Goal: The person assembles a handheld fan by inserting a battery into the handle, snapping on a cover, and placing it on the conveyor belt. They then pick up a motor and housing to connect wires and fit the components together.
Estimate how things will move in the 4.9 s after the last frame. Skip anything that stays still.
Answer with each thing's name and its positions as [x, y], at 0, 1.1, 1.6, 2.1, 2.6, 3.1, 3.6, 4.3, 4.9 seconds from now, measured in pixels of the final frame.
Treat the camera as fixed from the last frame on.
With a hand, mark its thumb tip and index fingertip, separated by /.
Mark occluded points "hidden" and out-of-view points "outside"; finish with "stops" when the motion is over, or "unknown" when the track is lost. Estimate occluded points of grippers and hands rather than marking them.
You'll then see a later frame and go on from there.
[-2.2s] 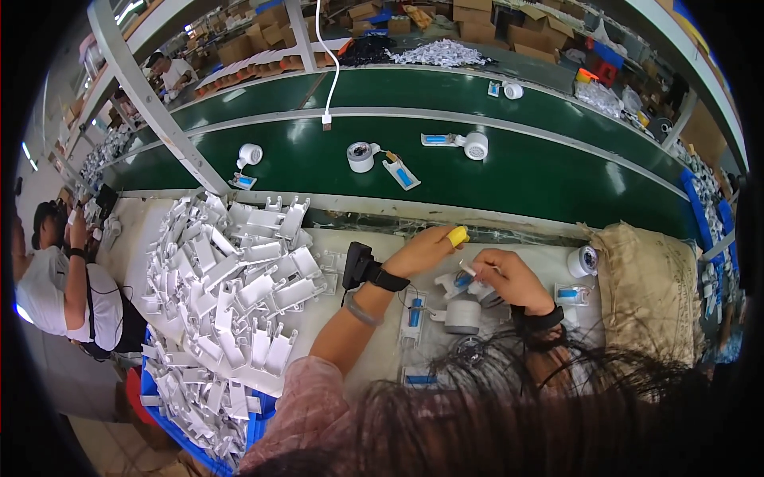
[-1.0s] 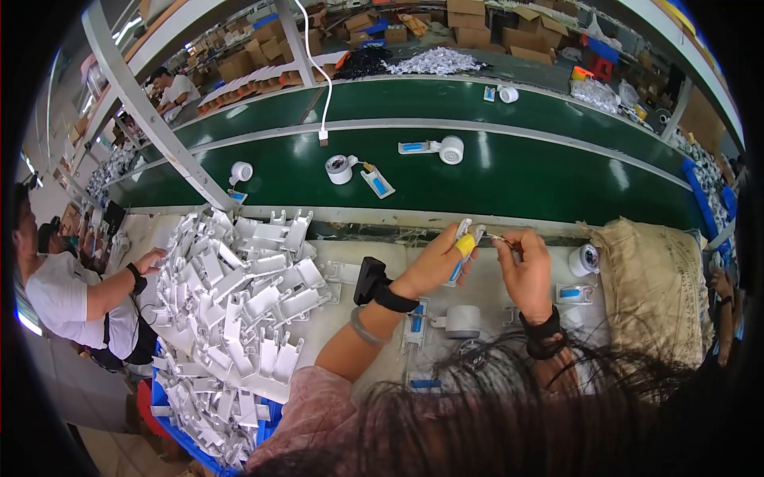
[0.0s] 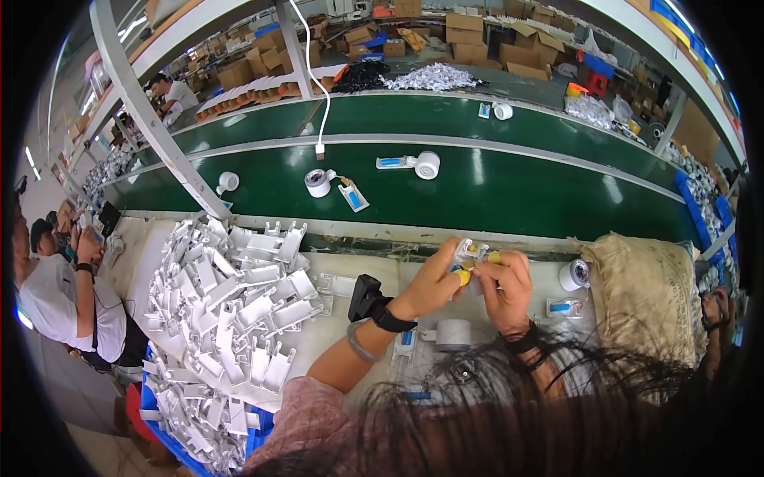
white handheld fan with blue battery: [468, 256] [473, 261] [477, 256] [477, 259] [480, 250] [438, 206] [379, 197] stops
white handheld fan with blue battery: [335, 188] [335, 188] [335, 188] [335, 188] [335, 188] [335, 188] [215, 221] [219, 223] [204, 265]
left hand: [461, 274]/[473, 253] [476, 281]/[481, 249] [476, 275]/[477, 247] [470, 273]/[476, 252] [474, 263]/[475, 251] [462, 235]/[447, 194] [400, 205]/[373, 169] [423, 214]/[412, 187] [422, 198]/[409, 173]
right hand: [479, 272]/[481, 268] [483, 273]/[487, 268] [486, 272]/[489, 267] [482, 273]/[486, 268] [485, 268]/[489, 265] [473, 190]/[474, 184] [304, 209]/[301, 192] [321, 201]/[328, 184] [371, 214]/[378, 199]

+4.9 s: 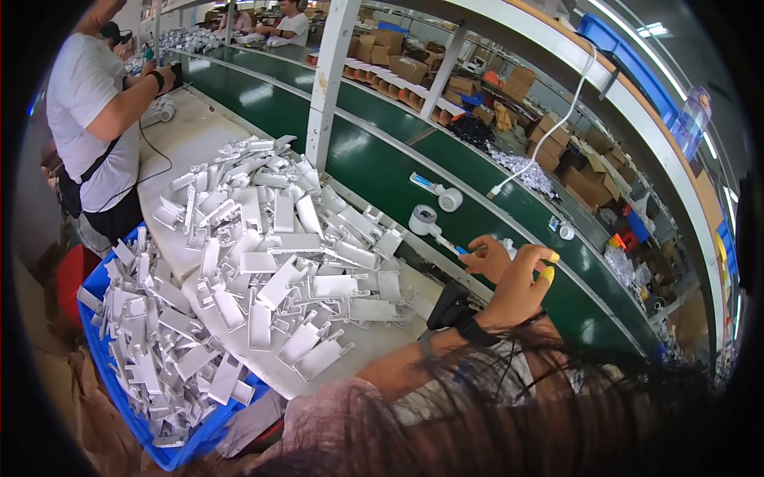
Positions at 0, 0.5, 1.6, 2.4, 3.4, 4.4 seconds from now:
white handheld fan with blue battery: [438, 234] [574, 377] [551, 395] [518, 398] [511, 404] [497, 400]
left hand: [547, 277]/[553, 256] [540, 361]/[522, 356] [521, 378]/[521, 377] [503, 384]/[505, 379] [501, 412]/[511, 394] [505, 414]/[514, 395]
right hand: [466, 259]/[473, 249] [548, 372]/[541, 368] [520, 398]/[524, 392] [517, 404]/[524, 404] [511, 412]/[522, 410] [508, 410]/[518, 408]

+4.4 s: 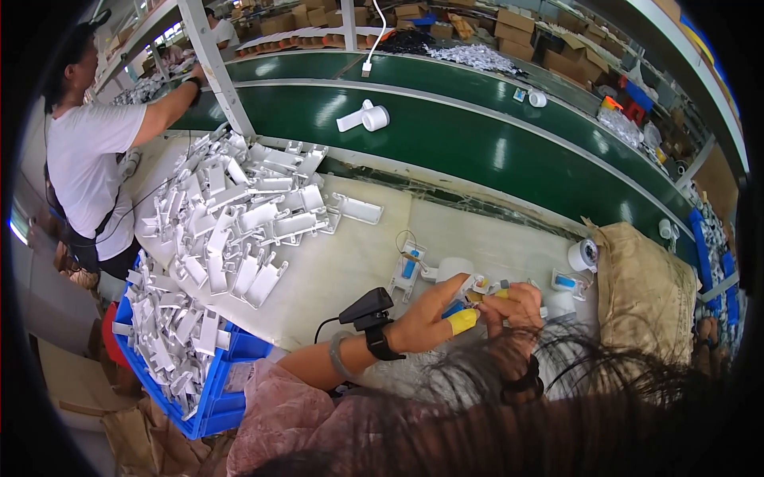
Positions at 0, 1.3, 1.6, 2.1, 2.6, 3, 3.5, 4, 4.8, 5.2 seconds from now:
white handheld fan with blue battery: [469, 296] [479, 301] [479, 304] [460, 296] [442, 176] stops
white handheld fan with blue battery: [430, 272] [430, 272] [430, 272] [430, 272] [430, 272] [430, 272] [412, 266] [487, 274] [449, 324] [455, 311]
left hand: [471, 311]/[482, 284] [478, 313]/[483, 292] [474, 313]/[484, 301] [466, 283]/[478, 278] [408, 172]/[400, 148] [381, 244]/[395, 227] [392, 248]/[399, 233] [467, 286]/[474, 229] [464, 287]/[479, 266] [463, 292]/[487, 272]
right hand: [483, 307]/[488, 301] [480, 311]/[486, 308] [478, 316]/[483, 310] [481, 303]/[489, 294] [492, 294]/[500, 275] [470, 296]/[472, 279] [428, 266]/[434, 263] [515, 245]/[497, 244] [476, 339]/[470, 333] [488, 319]/[489, 314]

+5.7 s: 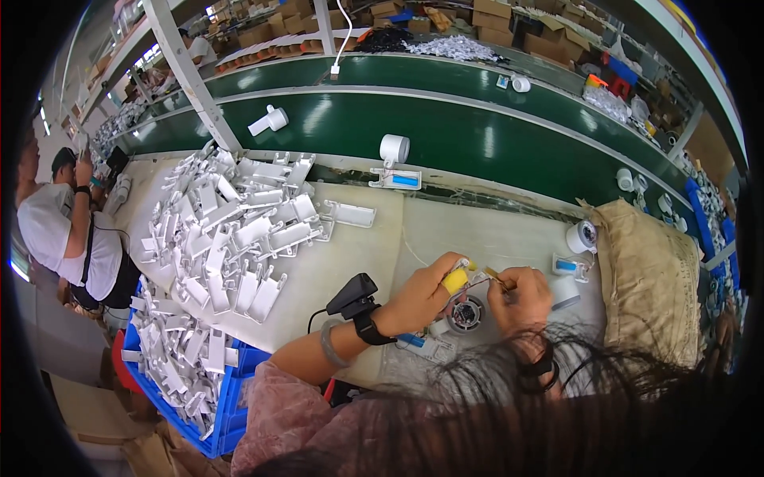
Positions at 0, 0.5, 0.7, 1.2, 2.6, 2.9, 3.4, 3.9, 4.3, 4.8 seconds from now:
left hand: [459, 283]/[468, 268] [460, 285]/[464, 261] [460, 288]/[465, 263] [462, 298]/[473, 268] [471, 297]/[476, 275] [469, 298]/[479, 273] [470, 301]/[478, 279] stops
right hand: [495, 283]/[503, 281] [482, 288]/[488, 279] [482, 291]/[485, 285] [481, 295]/[482, 289] [482, 295]/[484, 292] [479, 296]/[481, 293] [480, 300]/[478, 296] [481, 303]/[477, 299] [478, 301]/[479, 295] [477, 300]/[478, 292]

